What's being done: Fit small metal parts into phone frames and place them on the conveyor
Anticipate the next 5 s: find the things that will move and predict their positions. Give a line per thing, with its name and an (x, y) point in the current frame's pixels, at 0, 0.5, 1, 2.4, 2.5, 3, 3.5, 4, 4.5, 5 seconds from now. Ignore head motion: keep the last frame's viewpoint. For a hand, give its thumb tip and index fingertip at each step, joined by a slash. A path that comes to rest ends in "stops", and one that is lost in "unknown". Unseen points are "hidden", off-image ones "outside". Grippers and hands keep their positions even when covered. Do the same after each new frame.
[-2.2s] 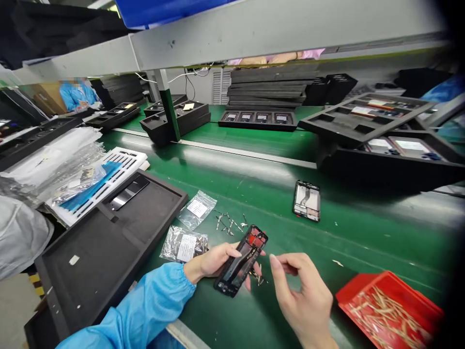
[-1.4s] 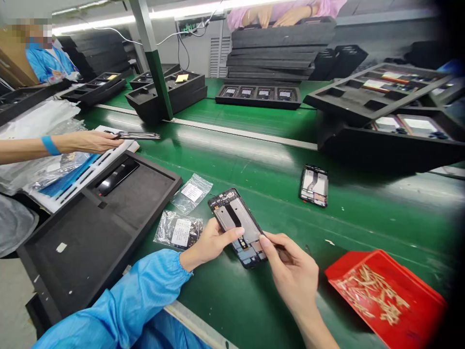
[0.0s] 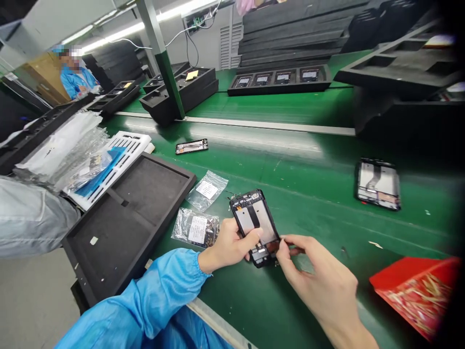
black phone frame with flex cable: (255, 228) (251, 224) (250, 225) (290, 248) (291, 267) (274, 251) (278, 250) (277, 251) (273, 256) (270, 250)
left hand: (264, 230)/(256, 239) (260, 226)/(254, 235) (261, 233)/(248, 249) (272, 255)/(282, 239) (265, 241)/(294, 236) (266, 277)/(290, 235) (263, 279)/(291, 231) (265, 284)/(292, 233) (270, 282)/(295, 244) (267, 277)/(292, 238)
right hand: (282, 242)/(281, 243) (283, 241)/(280, 240) (283, 240)/(279, 242) (319, 236)/(314, 223) (313, 239)/(308, 227) (281, 240)/(286, 238) (287, 242)/(286, 247) (288, 243)/(287, 248) (292, 244)/(294, 249) (280, 244)/(281, 238)

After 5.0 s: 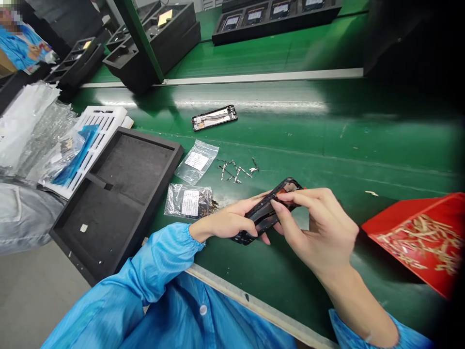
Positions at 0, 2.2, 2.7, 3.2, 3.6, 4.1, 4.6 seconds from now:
black phone frame with flex cable: (267, 210) (86, 186) stops
black phone frame with flex cable: (214, 117) (240, 112) (263, 103) (241, 263) (237, 269) (234, 261) (234, 261)
left hand: (263, 239)/(289, 198) (232, 110)/(223, 108) (279, 80)/(244, 91) (224, 248)/(226, 223) (223, 243)/(230, 233) (247, 179)/(252, 181) (260, 198)/(270, 200)
right hand: (276, 204)/(278, 198) (295, 205)/(297, 212) (260, 208)/(273, 203) (277, 213)/(279, 216) (290, 202)/(287, 208) (262, 208)/(264, 214) (271, 205)/(272, 204)

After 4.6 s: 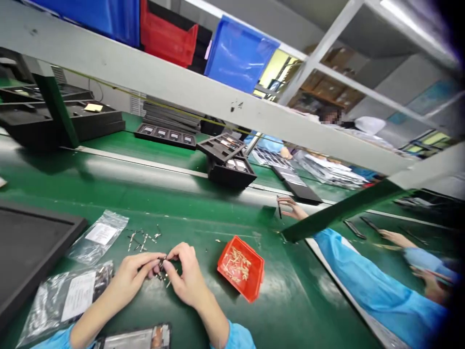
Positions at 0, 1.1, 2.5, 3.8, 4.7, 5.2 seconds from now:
black phone frame with flex cable: (134, 339) (134, 339) (134, 339) outside outside outside
small metal part: (161, 261) (164, 262) (174, 303) (153, 325) hidden hidden
left hand: (158, 260)/(167, 259) (163, 265)/(173, 257) (172, 310)/(180, 298) outside/(133, 319) outside/(135, 330) outside/(138, 314)
right hand: (167, 264)/(168, 262) (165, 265)/(164, 271) (207, 295)/(202, 287) (156, 323)/(157, 332) (156, 333)/(158, 334) (158, 328)/(159, 325)

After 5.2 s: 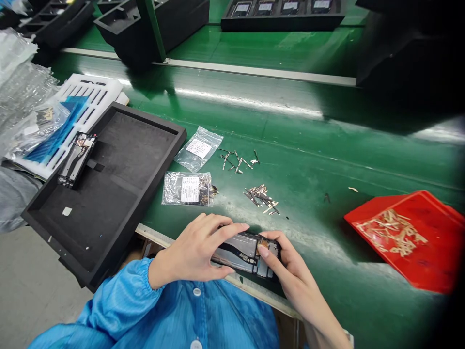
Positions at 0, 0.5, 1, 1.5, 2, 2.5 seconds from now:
black phone frame with flex cable: (241, 253) (241, 252) (240, 253) (238, 252) (236, 244) (238, 247)
left hand: (234, 264)/(246, 226) (233, 265)/(246, 225) (234, 268)/(248, 220) (242, 245)/(241, 227) (234, 237)/(226, 239) (228, 240)/(220, 250)
right hand: (263, 245)/(258, 241) (264, 245)/(260, 242) (270, 244)/(264, 231) (269, 250)/(261, 251) (264, 255)/(261, 258) (260, 251)/(262, 252)

